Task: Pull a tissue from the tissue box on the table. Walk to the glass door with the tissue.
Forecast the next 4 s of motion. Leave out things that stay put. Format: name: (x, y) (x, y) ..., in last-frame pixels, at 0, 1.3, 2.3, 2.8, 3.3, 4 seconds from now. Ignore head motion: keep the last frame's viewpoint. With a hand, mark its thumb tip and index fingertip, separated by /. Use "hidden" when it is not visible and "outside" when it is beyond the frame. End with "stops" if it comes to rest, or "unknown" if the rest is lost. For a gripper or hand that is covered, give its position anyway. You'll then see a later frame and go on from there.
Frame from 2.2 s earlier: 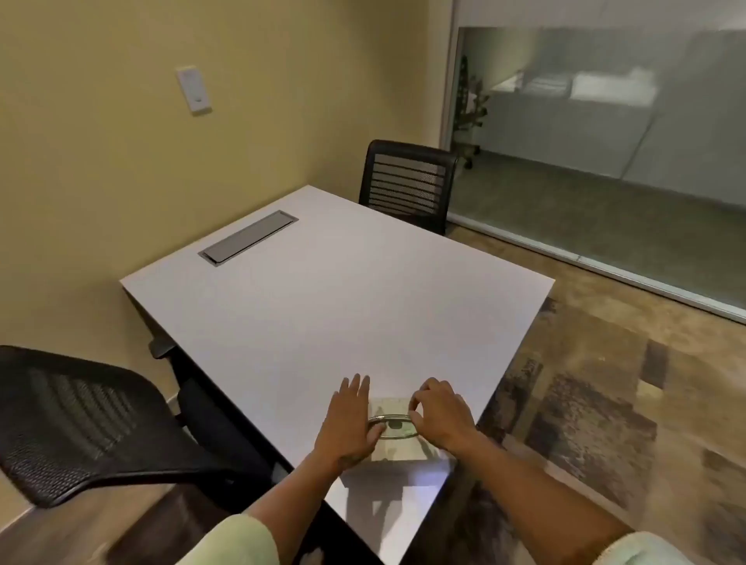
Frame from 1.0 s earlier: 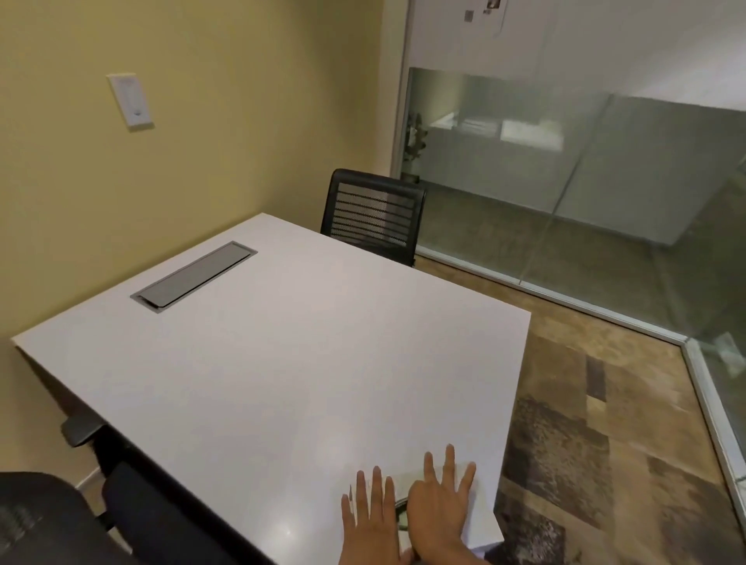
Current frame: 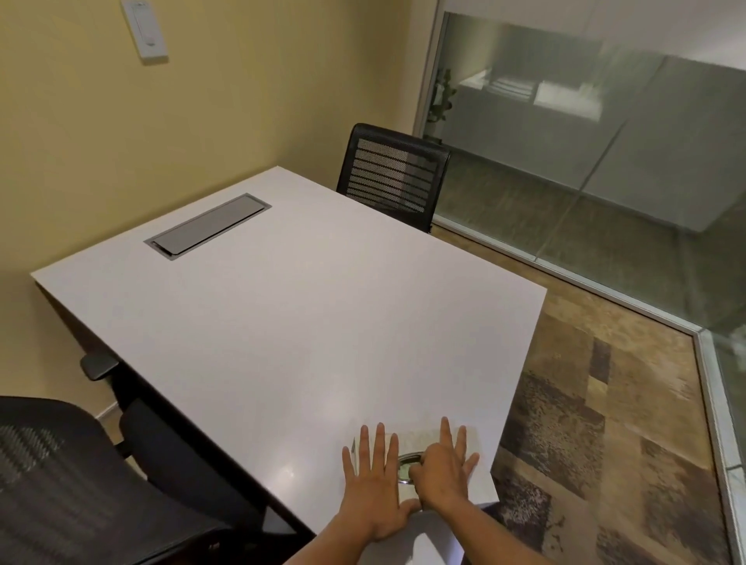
white paper tissue: hidden (427, 462) (494, 471) (631, 519) outside outside
left hand: (423, 513)/(385, 455) (420, 498)/(409, 447) (493, 412)/(506, 446) (618, 482)/(623, 486) outside outside
right hand: (411, 461)/(414, 469) (437, 445)/(429, 446) (525, 443)/(514, 444) (684, 505)/(667, 505) outside outside

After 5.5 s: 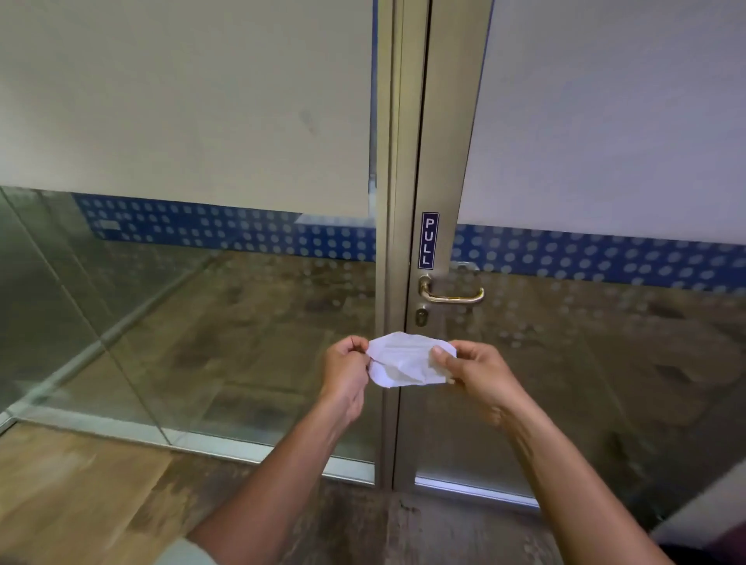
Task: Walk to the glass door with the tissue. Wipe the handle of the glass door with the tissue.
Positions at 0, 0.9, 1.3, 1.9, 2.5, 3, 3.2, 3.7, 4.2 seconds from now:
white paper tissue: (408, 359) (429, 352) (438, 340) (467, 333) (430, 335) (421, 321) (437, 329) (455, 295) hidden
left hand: (359, 372)/(369, 354) (401, 334)/(388, 330) (398, 311)/(402, 313) (441, 312)/(439, 312) (441, 303)/(439, 313) (422, 286)/(424, 286) (420, 254)/(425, 247) (422, 240)/(442, 207) (424, 239)/(444, 206)
right hand: (432, 350)/(426, 357) (462, 326)/(485, 324) (471, 327)/(503, 285) (500, 323)/(493, 319) (436, 323)/(433, 309) (429, 310)/(426, 321) (441, 310)/(439, 315) (463, 271)/(460, 279) (431, 277)/(433, 280)

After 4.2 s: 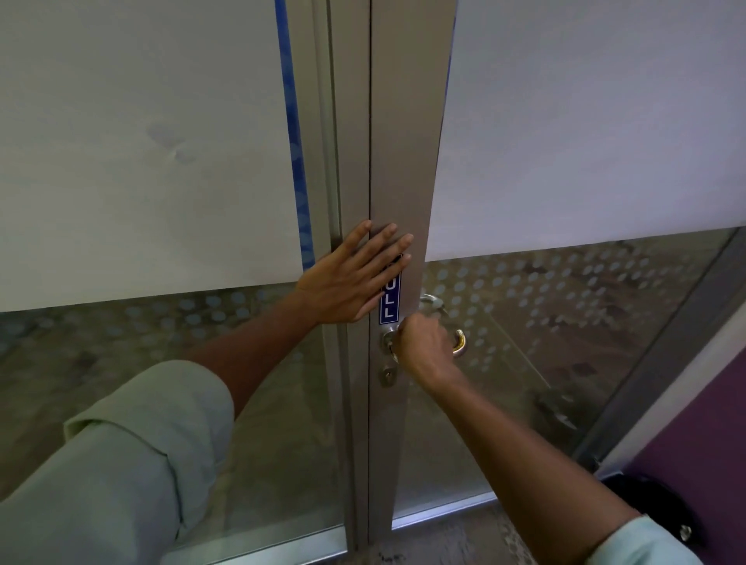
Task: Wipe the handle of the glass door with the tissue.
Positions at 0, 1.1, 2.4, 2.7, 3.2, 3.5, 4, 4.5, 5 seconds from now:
white paper tissue: hidden (382, 358) (432, 367) (454, 350) (447, 345) (444, 343) (486, 357) (403, 376) (402, 350)
right hand: (402, 335)/(403, 337) (395, 341)/(400, 351) (430, 364)/(439, 351) (473, 341)/(458, 340) (469, 333)/(465, 332) (468, 334)/(466, 331) (495, 356)/(485, 356) (409, 384)/(402, 376) (391, 372)/(392, 356)

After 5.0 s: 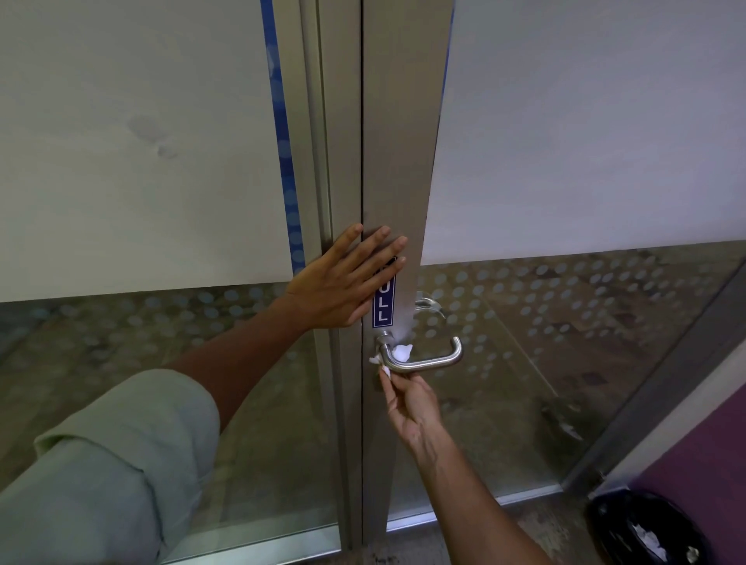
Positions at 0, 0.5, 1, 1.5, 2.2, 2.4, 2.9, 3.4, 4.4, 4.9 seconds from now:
white paper tissue: (395, 355) (417, 364) (449, 357) (451, 340) (494, 354) (484, 360) (473, 354) (463, 344) (444, 387) (404, 358)
right hand: (383, 378)/(385, 361) (417, 389)/(413, 363) (452, 380)/(443, 353) (453, 361)/(445, 338) (490, 365)/(490, 344) (486, 364)/(481, 356) (471, 361)/(466, 350) (460, 347)/(454, 335) (445, 397)/(444, 376) (383, 371)/(390, 361)

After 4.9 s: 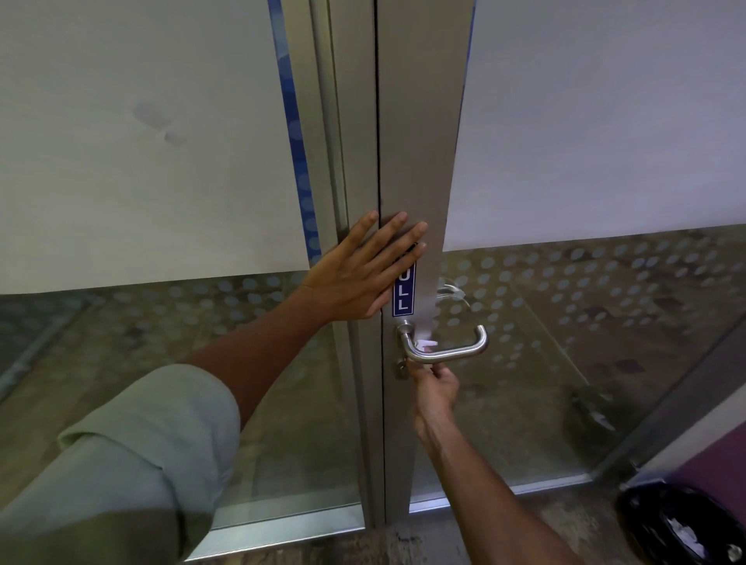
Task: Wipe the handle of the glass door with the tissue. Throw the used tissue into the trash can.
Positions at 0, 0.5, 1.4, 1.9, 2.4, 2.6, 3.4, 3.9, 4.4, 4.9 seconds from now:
white paper tissue: (425, 347) (421, 365) (414, 396) (483, 411) (564, 436) (607, 463) outside outside outside outside
left hand: (398, 284)/(423, 234) (396, 283)/(422, 234) (394, 285)/(418, 233) (399, 296)/(416, 237) (524, 446)/(533, 412) (564, 476)/(567, 439) outside outside outside outside
right hand: (403, 361)/(411, 350) (402, 357)/(404, 356) (412, 402)/(407, 395) (485, 420)/(477, 405) (551, 447)/(555, 427) (602, 468)/(597, 455) outside outside outside outside

